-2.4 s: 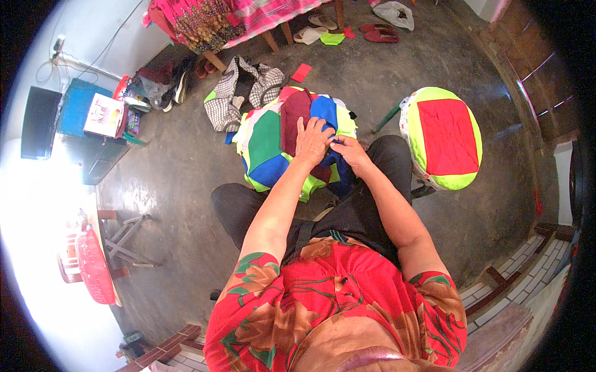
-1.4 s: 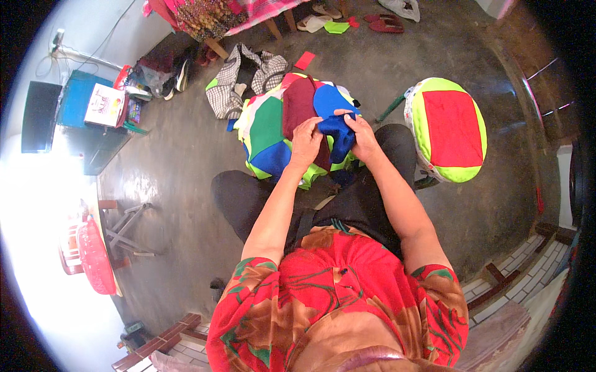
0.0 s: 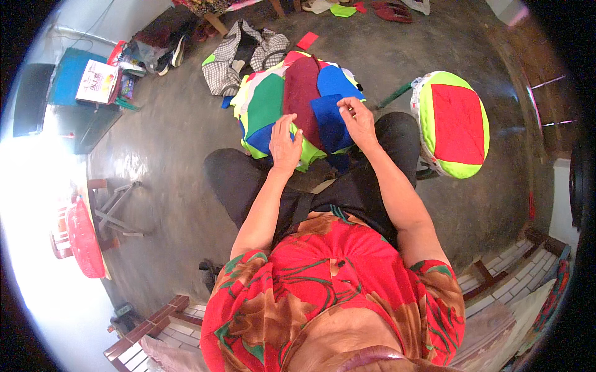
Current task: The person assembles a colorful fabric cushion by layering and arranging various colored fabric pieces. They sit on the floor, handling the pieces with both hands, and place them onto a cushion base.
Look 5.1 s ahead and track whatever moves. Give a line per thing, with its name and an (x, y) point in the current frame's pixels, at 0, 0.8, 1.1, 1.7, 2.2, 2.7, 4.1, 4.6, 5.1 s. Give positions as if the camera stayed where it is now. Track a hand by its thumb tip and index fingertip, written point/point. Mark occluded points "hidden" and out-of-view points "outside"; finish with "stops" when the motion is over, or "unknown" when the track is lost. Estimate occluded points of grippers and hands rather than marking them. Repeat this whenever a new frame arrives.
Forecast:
left hand: (299, 133)/(294, 116) (300, 138)/(284, 120) (301, 137)/(286, 119) (308, 137)/(295, 117) (308, 142)/(300, 122) (312, 144)/(304, 122) (315, 142)/(306, 121) unknown
right hand: (342, 110)/(341, 105) (326, 137)/(324, 110) (327, 127)/(326, 105) (327, 141)/(322, 119) (324, 126)/(324, 103) (328, 140)/(324, 116) (334, 137)/(327, 115) stops

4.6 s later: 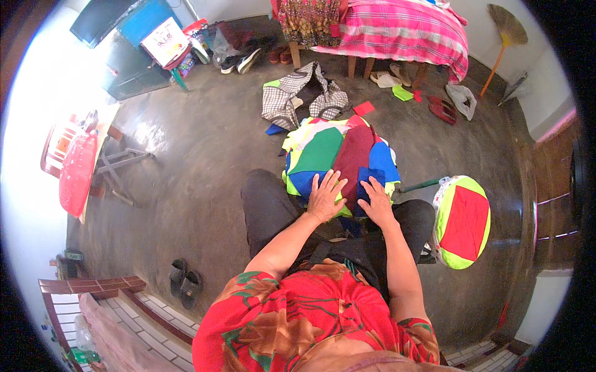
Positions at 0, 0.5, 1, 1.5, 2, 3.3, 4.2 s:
right hand: (360, 202)/(364, 182) (361, 201)/(363, 182) (361, 201)/(363, 182) (361, 201)/(363, 181) (361, 200)/(362, 181) (355, 181)/(366, 163) (353, 183)/(365, 165)

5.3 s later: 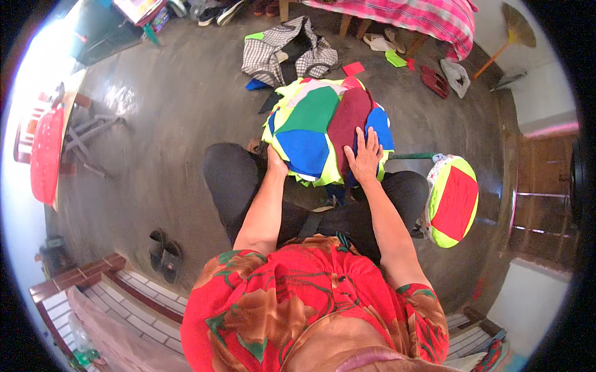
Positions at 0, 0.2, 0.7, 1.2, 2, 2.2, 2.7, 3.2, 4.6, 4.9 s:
dark blue fabric piece: (364, 153) (364, 153) (364, 153) (364, 153) (364, 153) (364, 153) (362, 160) (364, 165) stops
green triangular fabric piece: (313, 110) (318, 107) (344, 107) (340, 109) (340, 109) (340, 108) (337, 119) (341, 128) (345, 123) (344, 123)
left hand: (275, 133)/(286, 126) (295, 133)/(301, 129) (320, 127)/(320, 124) (262, 133)/(277, 123) (265, 123)/(280, 116) (278, 127)/(290, 127) (285, 138)/(288, 138) (289, 146)/(290, 145) (294, 139)/(295, 136) (294, 140)/(294, 137)
right hand: (345, 147)/(358, 129) (347, 147)/(360, 128) (350, 152)/(363, 130) (352, 152)/(362, 133) (316, 139)/(313, 129) (342, 128)/(343, 128) (391, 119)/(388, 125) (389, 117)/(373, 125) (388, 129)/(379, 130) (383, 127)/(374, 129)

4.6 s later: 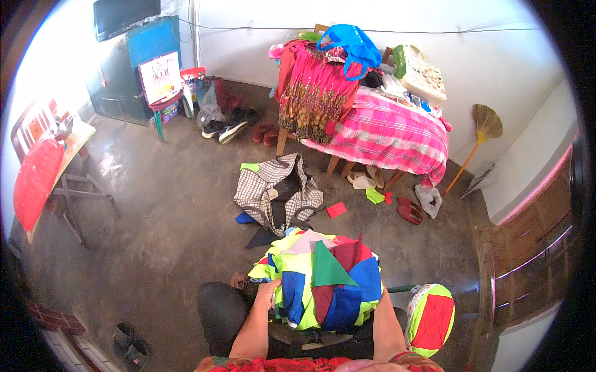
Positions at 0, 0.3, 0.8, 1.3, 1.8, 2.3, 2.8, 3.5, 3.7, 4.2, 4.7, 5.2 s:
pile of multicolored fabric scraps: (321, 277) (319, 277) (319, 277) (320, 280) (314, 280) (316, 281) (326, 279) (448, 305) (443, 314) (427, 316) stops
dark blue fabric piece: (344, 306) (344, 307) (345, 306) (343, 306) (341, 308) (344, 309) (362, 320) (460, 345) (452, 344) (438, 350) (449, 347) (449, 347)
green triangular fabric piece: (329, 268) (328, 268) (332, 269) (328, 268) (320, 265) (326, 262) (342, 262) (486, 283) (475, 293) (459, 312) (459, 300) (459, 300)
stool with red and grey cushion: hidden hidden hidden hidden hidden hidden hidden (343, 291) (343, 291) (343, 291) (323, 280) (319, 279)
left hand: (281, 281)/(281, 277) (280, 281)/(280, 278) (282, 284)/(283, 281) (281, 283)/(282, 278) (276, 281)/(278, 279) (282, 278)/(282, 270) (288, 278)/(281, 258) (443, 274)/(443, 264) (439, 289)/(437, 284) (404, 307)/(398, 287) (295, 301)/(293, 293) (292, 297)/(283, 299)
right hand: (368, 270)/(359, 271) (363, 270)/(355, 271) (364, 269)/(355, 270) (364, 270)/(355, 270) (358, 275)/(350, 273) (354, 278)/(346, 275) (367, 280)/(357, 273) (488, 324)/(485, 313) (479, 328)/(476, 323) (451, 337)/(449, 333) (477, 335)/(488, 330) unknown

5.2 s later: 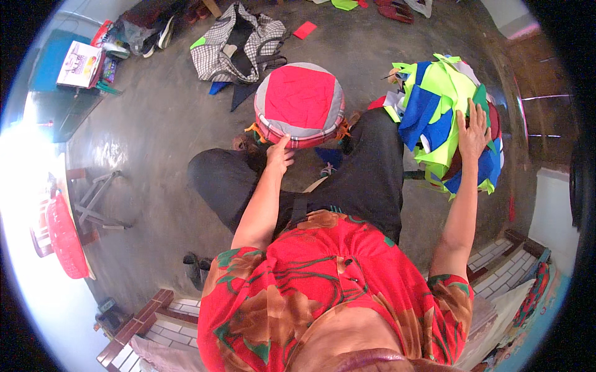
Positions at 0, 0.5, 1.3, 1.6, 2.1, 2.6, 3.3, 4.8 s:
left hand: (288, 134)/(285, 141) (287, 134)/(284, 131) (283, 147)/(282, 154) (283, 148)/(282, 154) (285, 147)/(281, 137) (291, 143)/(291, 140) (295, 157)/(292, 147) (274, 113)/(262, 109)

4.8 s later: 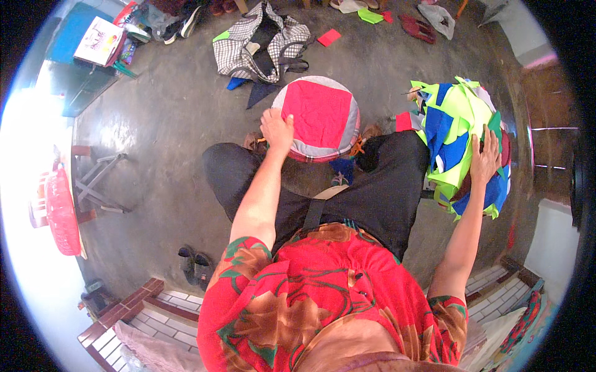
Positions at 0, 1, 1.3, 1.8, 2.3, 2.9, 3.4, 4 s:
left hand: (292, 117)/(281, 111) (310, 92)/(305, 83) (305, 102)/(298, 83) (304, 134)/(292, 111) (310, 158)/(297, 136) (320, 177)/(323, 143) (315, 174)/(321, 141) (316, 174)/(323, 140)

